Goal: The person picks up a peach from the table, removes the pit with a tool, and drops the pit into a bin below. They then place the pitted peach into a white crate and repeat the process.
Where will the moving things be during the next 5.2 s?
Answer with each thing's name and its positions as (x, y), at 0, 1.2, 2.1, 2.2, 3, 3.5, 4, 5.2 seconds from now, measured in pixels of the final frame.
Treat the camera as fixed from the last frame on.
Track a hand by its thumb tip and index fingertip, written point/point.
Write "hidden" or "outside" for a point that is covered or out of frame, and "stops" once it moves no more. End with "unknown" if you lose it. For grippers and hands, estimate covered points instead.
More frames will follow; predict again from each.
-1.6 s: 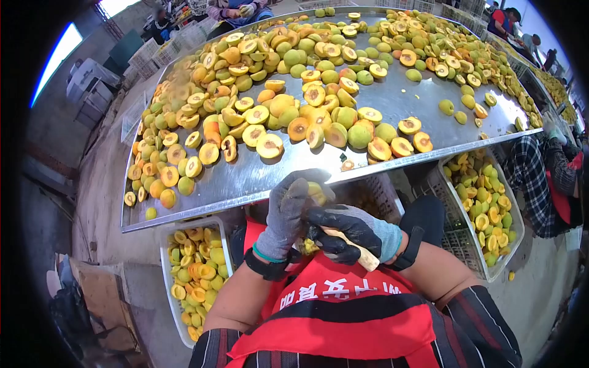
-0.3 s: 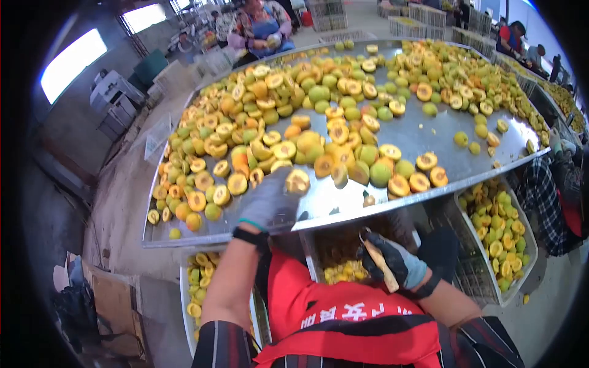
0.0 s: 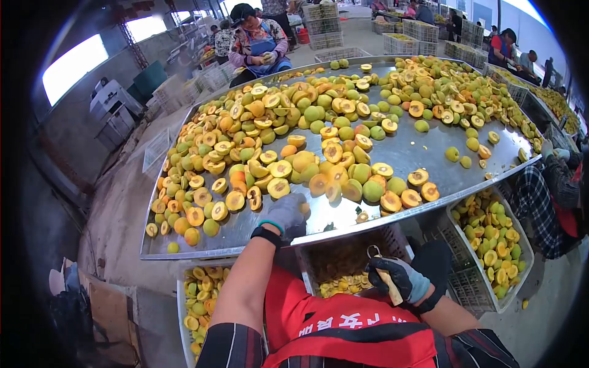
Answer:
wooden-handled pitting tool: (385, 277) (346, 253) (354, 291) (358, 288) (372, 273) (377, 271) (351, 262) (339, 271)
yellow peach half: (304, 208) (322, 249) (334, 251) (335, 250) hidden hidden hidden hidden
green-skinned peach half: (278, 188) (278, 188) (278, 188) (278, 188) (278, 188) (288, 196) (320, 252) (329, 258)
left hand: (304, 215)/(303, 200) (313, 249)/(321, 225) (325, 241)/(343, 238) (321, 239)/(341, 231) (219, 297)/(208, 285) (291, 206)/(288, 190) (323, 247)/(323, 233) (321, 246)/(335, 248)
right hand: (376, 259)/(371, 272) (337, 262)/(344, 250) (332, 277)/(332, 285) (335, 268)/(332, 283) (373, 248)/(363, 266) (379, 245)/(368, 270) (349, 240)/(334, 245) (329, 282)/(331, 280)

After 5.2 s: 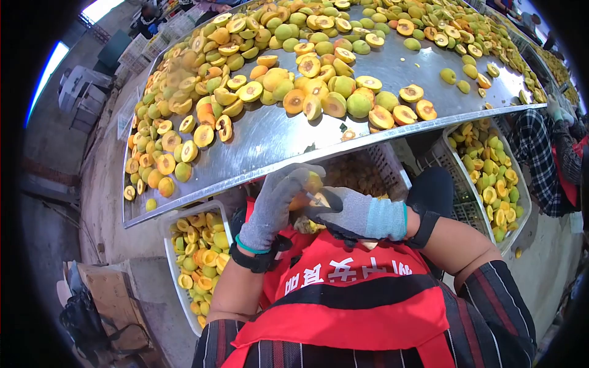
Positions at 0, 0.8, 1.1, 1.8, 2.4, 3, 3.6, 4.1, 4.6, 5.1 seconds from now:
wooden-handled pitting tool: (324, 201) (354, 217) (350, 206) (370, 211) (366, 211) (370, 198) (381, 178) (389, 185) stops
green-skinned peach half: (309, 186) (319, 171) (319, 174) hidden hidden hidden hidden hidden hidden hidden
broken orange peach half: (224, 128) (224, 128) (224, 128) (224, 128) (233, 133) (256, 133) (244, 134) (234, 134) (230, 133) (314, 167)
left hand: (298, 170)/(316, 172) (304, 160)/(324, 154) (297, 155)/(325, 149) (206, 239)/(201, 231) (236, 142)/(229, 135) (255, 131)/(258, 127) (296, 135)/(295, 115) (330, 135)/(328, 122) (226, 138)/(223, 124) (320, 181)/(321, 158)
right hand: (313, 216)/(315, 213) (325, 192)/(324, 215) (337, 183)/(337, 210) (359, 193)/(361, 218) (362, 182)/(351, 214) (366, 164)/(351, 195) (377, 151)/(366, 159) (389, 155)/(376, 155) (385, 156)/(372, 162) (384, 158)/(373, 163)

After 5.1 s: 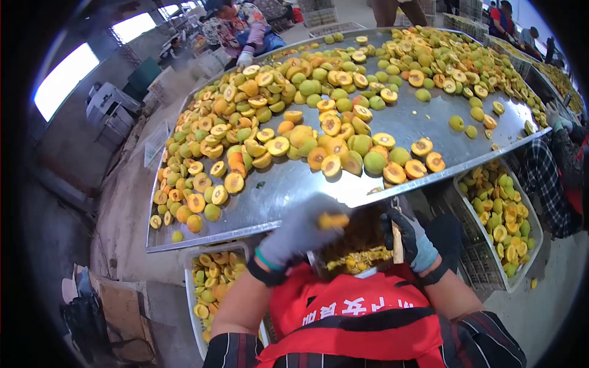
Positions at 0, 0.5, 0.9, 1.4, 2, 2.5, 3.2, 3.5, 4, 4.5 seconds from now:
wooden-handled pitting tool: (397, 235) (396, 236) (358, 232) (346, 238) (346, 246) (343, 243) (373, 255) (368, 252) (347, 227) (345, 245)
broken orange peach half: (333, 221) (327, 216) (326, 224) (332, 227) (335, 230) (336, 226) (319, 214) (315, 211) (316, 207) (331, 215)
left hand: (338, 232)/(339, 213) (332, 216)/(335, 204) (304, 210)/(333, 201) (313, 213)/(335, 205) (322, 214)/(346, 216) (328, 212)/(340, 213) (290, 198)/(327, 194) (291, 198)/(325, 192) (327, 210)/(331, 198) (314, 203)/(338, 192)
right hand: (394, 211)/(384, 216) (391, 216)/(385, 218) (346, 241)/(348, 237) (338, 247)/(341, 236) (334, 258)/(339, 254) (332, 255)/(337, 259) (365, 231)/(359, 253) (353, 238)/(349, 248) (340, 236)/(348, 226) (339, 256)/(341, 257)

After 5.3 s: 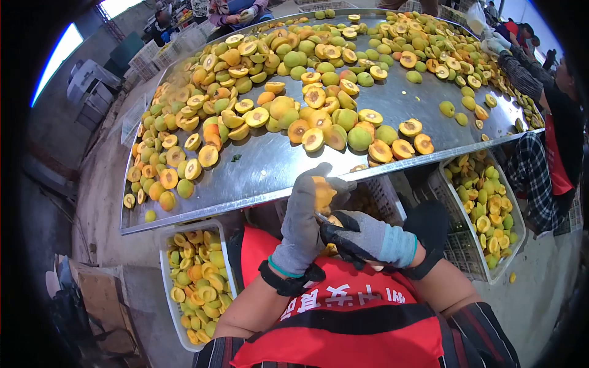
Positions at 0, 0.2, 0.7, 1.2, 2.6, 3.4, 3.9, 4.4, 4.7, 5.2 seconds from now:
wooden-handled pitting tool: (335, 222) (339, 229) (327, 225) (348, 179) (322, 216) (314, 231) (314, 226) (337, 257) stops
broken orange peach half: (322, 194) (321, 192) (299, 189) hidden hidden hidden hidden hidden hidden hidden
yellow peach half: (192, 169) (192, 169) (192, 169) (192, 169) (291, 210) (295, 215) (297, 205) (305, 212) (305, 214) (308, 208)
left hand: (300, 183)/(326, 169) (295, 179)/(327, 170) (274, 177)/(310, 172) (183, 201)/(169, 186) (260, 203)/(298, 185) (302, 207)/(315, 207) (299, 196)/(310, 189) (297, 201)/(323, 197) (288, 207)/(323, 193) (302, 200)/(311, 184)
right hand: (325, 234)/(322, 234) (334, 238)/(338, 234) (322, 241)/(327, 218) (342, 191)/(346, 180) (311, 227)/(315, 226) (300, 245)/(304, 234) (300, 239)/(300, 234) (308, 227)/(312, 248) stops

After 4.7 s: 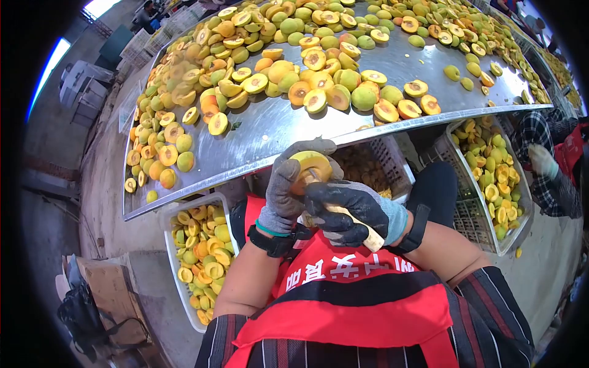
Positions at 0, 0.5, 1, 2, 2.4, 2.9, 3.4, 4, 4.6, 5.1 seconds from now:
wooden-handled pitting tool: (350, 218) (346, 217) (345, 214) (363, 201) (354, 180) (416, 111) (408, 92) (337, 66) (303, 36) (285, 31)
left hand: (292, 161)/(329, 148) (306, 155)/(315, 140) (294, 152)/(315, 136) (196, 245)/(188, 237) (219, 192)/(221, 178) (220, 161)/(209, 144) (230, 159)/(217, 150) (173, 152)/(157, 144) (192, 98)/(184, 97) (203, 68)/(204, 68)
right hand: (320, 183)/(318, 207) (317, 181)/(321, 207) (323, 183)/(322, 208) (354, 207)/(354, 194) (349, 196)/(346, 189) (409, 113)/(414, 117) (392, 79)/(395, 84) (323, 55)/(330, 50) (295, 31)/(296, 34) (271, 22)/(273, 26)

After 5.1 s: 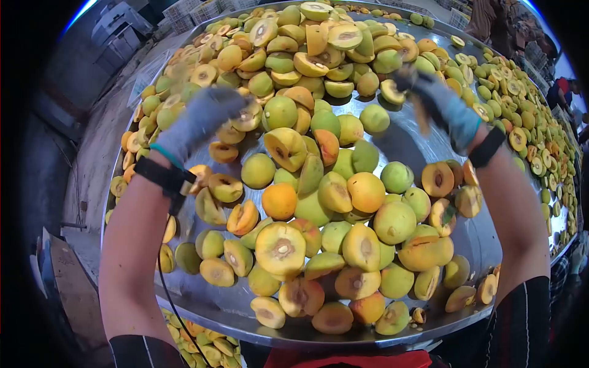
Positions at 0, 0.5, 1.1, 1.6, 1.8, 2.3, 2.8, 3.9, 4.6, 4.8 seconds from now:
wooden-handled pitting tool: (419, 109) (372, 77) (418, 174) (426, 253) (425, 298) (437, 333) outside outside outside outside
heap of peach halves: (313, 55) (317, 94) (379, 202) (396, 285) (393, 306) (369, 290) stops
left hand: (248, 110)/(248, 103) (312, 73)/(304, 52) (357, 184)/(360, 134) (382, 272)/(391, 224) (383, 291)/(387, 262) outside outside outside outside outside
right hand: (406, 78)/(396, 81) (352, 52)/(345, 58) (395, 156)/(382, 145) (418, 278)/(421, 244) (418, 309)/(423, 283) (433, 339)/(446, 320) outside outside outside outside

